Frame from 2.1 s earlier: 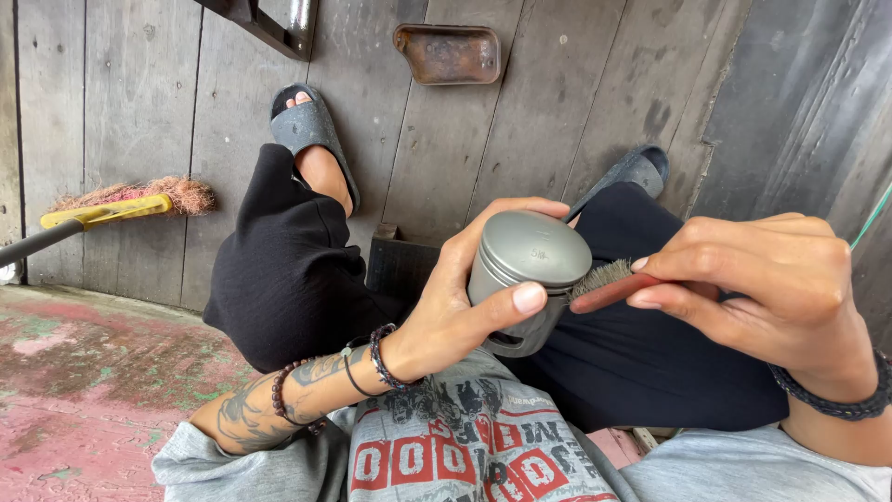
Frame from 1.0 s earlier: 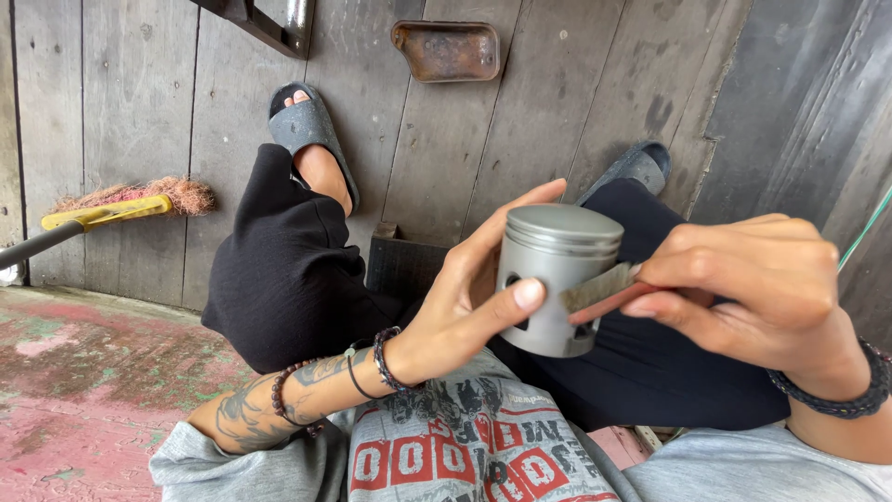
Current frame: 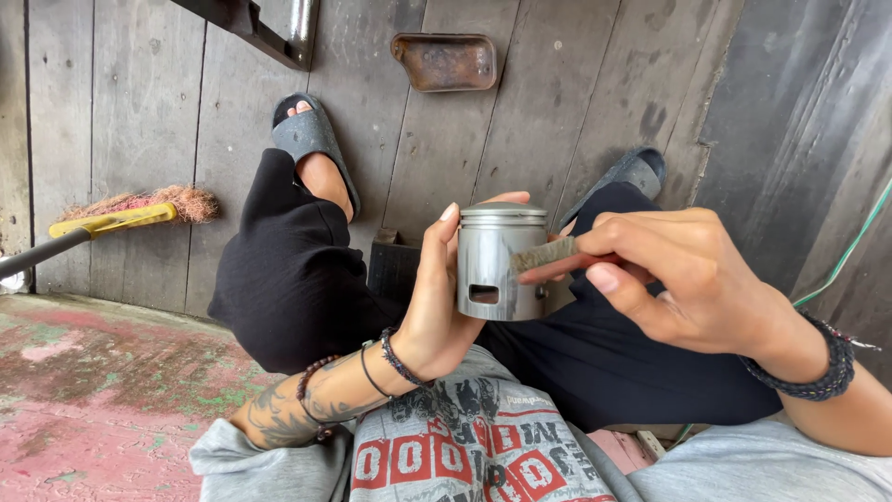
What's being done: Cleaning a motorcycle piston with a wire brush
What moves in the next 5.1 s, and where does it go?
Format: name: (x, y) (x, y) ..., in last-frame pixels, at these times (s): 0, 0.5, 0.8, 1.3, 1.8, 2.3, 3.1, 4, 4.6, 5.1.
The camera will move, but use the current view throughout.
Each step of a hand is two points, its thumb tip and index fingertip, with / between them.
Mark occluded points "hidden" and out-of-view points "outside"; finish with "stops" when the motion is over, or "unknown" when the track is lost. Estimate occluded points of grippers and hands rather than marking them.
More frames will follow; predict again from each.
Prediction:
gray metal piston: (500, 262) (502, 273) (493, 271) (494, 275) (489, 276) (496, 279) (503, 282) (495, 272) (487, 271) (497, 281)
red-handled wire brush: (588, 257) (555, 275) (553, 266) (547, 319) (580, 246) (589, 240) (581, 271) (571, 288) (568, 259) (580, 274)
left hand: (457, 204)/(533, 196) (462, 223)/(524, 193) (453, 223)/(513, 207) (459, 227)/(514, 219) (455, 225)/(511, 217) (461, 226)/(521, 223) (474, 235)/(524, 228) (461, 233)/(507, 219) (454, 229)/(501, 216) (467, 249)/(510, 223)
right hand: (593, 261)/(588, 257) (555, 286)/(564, 273) (553, 264)/(579, 270) (546, 326)/(580, 318) (576, 250)/(592, 249) (575, 254)/(595, 227) (556, 299)/(581, 270) (550, 303)/(587, 287) (555, 268)/(586, 263) (561, 288)/(592, 275)

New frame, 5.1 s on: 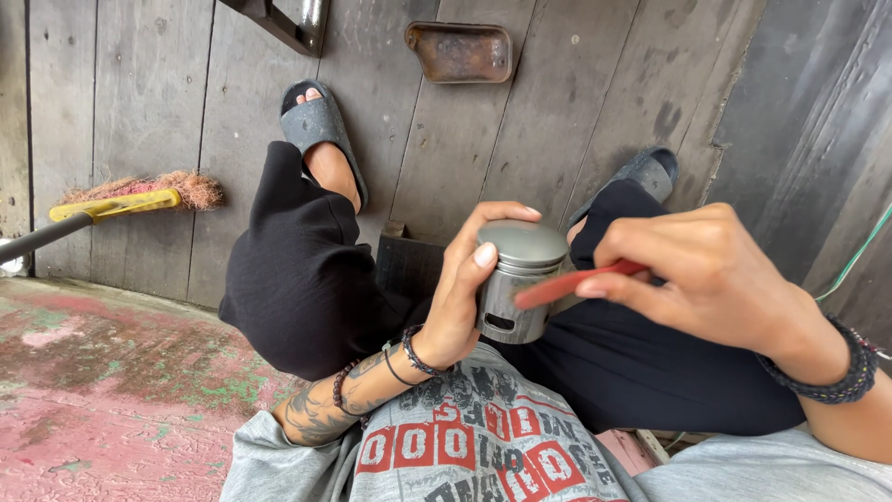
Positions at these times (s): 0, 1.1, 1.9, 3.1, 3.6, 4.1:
gray metal piston: (519, 280) (503, 272) (517, 267) stops
red-handled wire brush: (602, 275) (608, 256) (612, 259) (592, 289) (615, 252) (623, 260)
left hand: (490, 248)/(531, 220) (497, 251)/(526, 211) (475, 223)/(526, 208) (481, 223)/(527, 207) (480, 222)/(525, 206) (486, 227)/(529, 209)
right hand: (583, 289)/(614, 276) (589, 270)/(629, 258) (590, 277)/(626, 265) (572, 310)/(618, 292) (597, 269)/(620, 244) (606, 274)/(643, 258)

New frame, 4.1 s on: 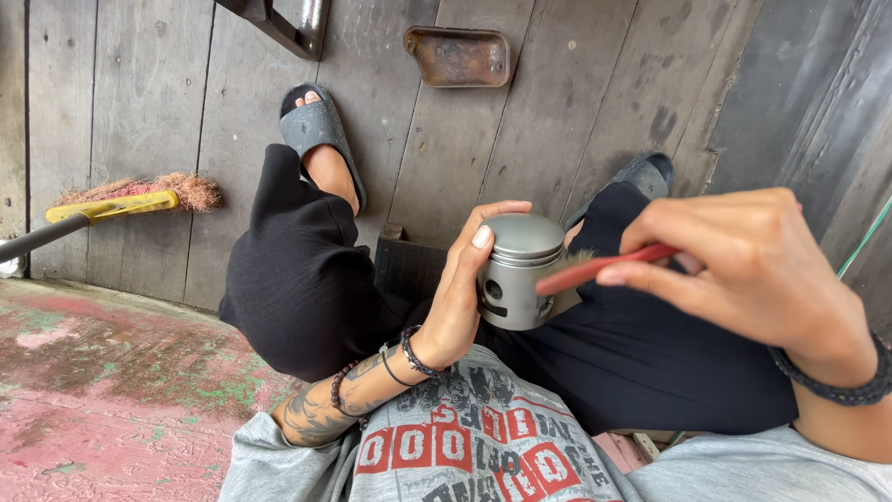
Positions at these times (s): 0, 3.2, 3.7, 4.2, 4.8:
gray metal piston: (520, 271) (477, 276) (491, 264) (494, 264) (513, 260)
red-handled wire brush: (622, 261) (505, 9) (576, 295) (563, 264) (563, 288)
left hand: (486, 229)/(528, 211) (422, 240)/(492, 213) (437, 228)/(499, 202) (440, 228)/(503, 203) (462, 220)/(519, 199)
right hand: (605, 275)/(641, 259) (530, 1)/outside (595, 298)/(587, 277) (575, 274)/(563, 259) (575, 286)/(576, 265)

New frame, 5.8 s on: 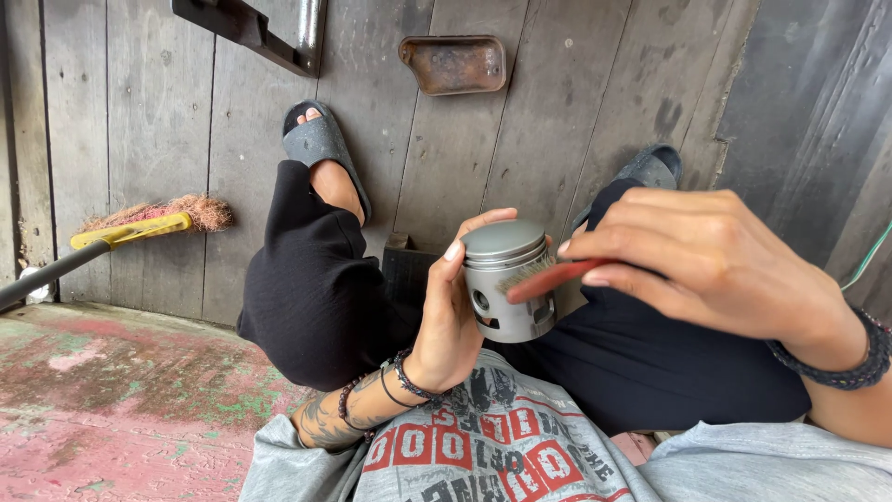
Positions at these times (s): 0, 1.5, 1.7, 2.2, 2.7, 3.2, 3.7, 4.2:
red-handled wire brush: (585, 266) (581, 249) (558, 312) (580, 259) (590, 246) (568, 268) (569, 317) (580, 285)
right hand: (591, 275)/(574, 248) (593, 253)/(581, 236) (570, 324)/(557, 301) (584, 268)/(568, 251) (595, 253)/(575, 235) (582, 272)/(563, 254) (584, 325)/(558, 300) (591, 296)/(570, 273)

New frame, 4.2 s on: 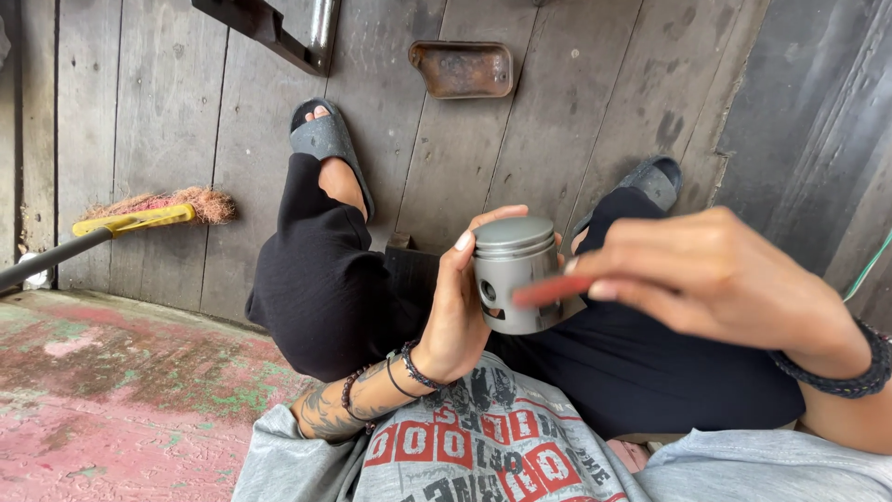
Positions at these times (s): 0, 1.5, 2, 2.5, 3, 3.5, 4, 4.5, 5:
gray metal piston: (517, 275) (475, 281) (473, 277) (480, 278) (494, 285) (501, 288) (582, 309) (611, 306) (587, 280)
red-handled wire brush: (585, 282) (568, 289) (558, 294) (560, 289) (570, 320) (574, 313) (758, 288) (742, 263) (730, 281)
left hand: (467, 237)/(526, 213) (440, 263)/(491, 214) (429, 250)/(490, 211) (450, 256)/(497, 211) (467, 256)/(519, 223) (473, 253)/(525, 223) (592, 229)/(626, 289) (643, 224)/(620, 268) (616, 196)/(621, 242)
right hand: (597, 292)/(576, 269) (582, 290)/(560, 280) (569, 305)/(558, 284) (568, 304)/(568, 284) (576, 336)/(572, 316) (586, 324)/(566, 295) (769, 305)/(741, 260) (715, 273)/(709, 244) (675, 324)/(666, 265)

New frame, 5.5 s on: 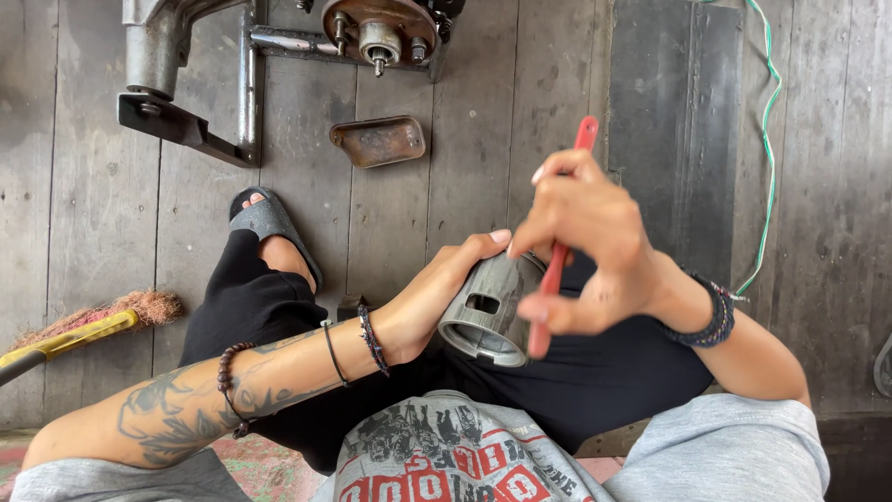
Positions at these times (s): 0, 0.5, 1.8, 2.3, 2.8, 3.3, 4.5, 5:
gray metal piston: (492, 307) (491, 301) (494, 305) (488, 276) (489, 276) (488, 276) (490, 284) (492, 285)
red-handled wire brush: (559, 255) (553, 247) (551, 255) (564, 235) (575, 242) (577, 251) (572, 266) (571, 292)
left hand: (505, 234)/(502, 273) (501, 233)/(522, 264) (500, 240)/(505, 276) (488, 207)/(500, 254) (489, 209)/(519, 244) (489, 212)/(528, 236) (496, 221)/(508, 259) (499, 223)/(507, 266)
right hand: (520, 308)/(518, 257) (510, 290)/(505, 242) (517, 311)/(500, 242) (538, 241)/(536, 212) (544, 251)/(547, 237) (546, 268)/(548, 252) (549, 284)/(553, 267) (548, 316)/(551, 295)

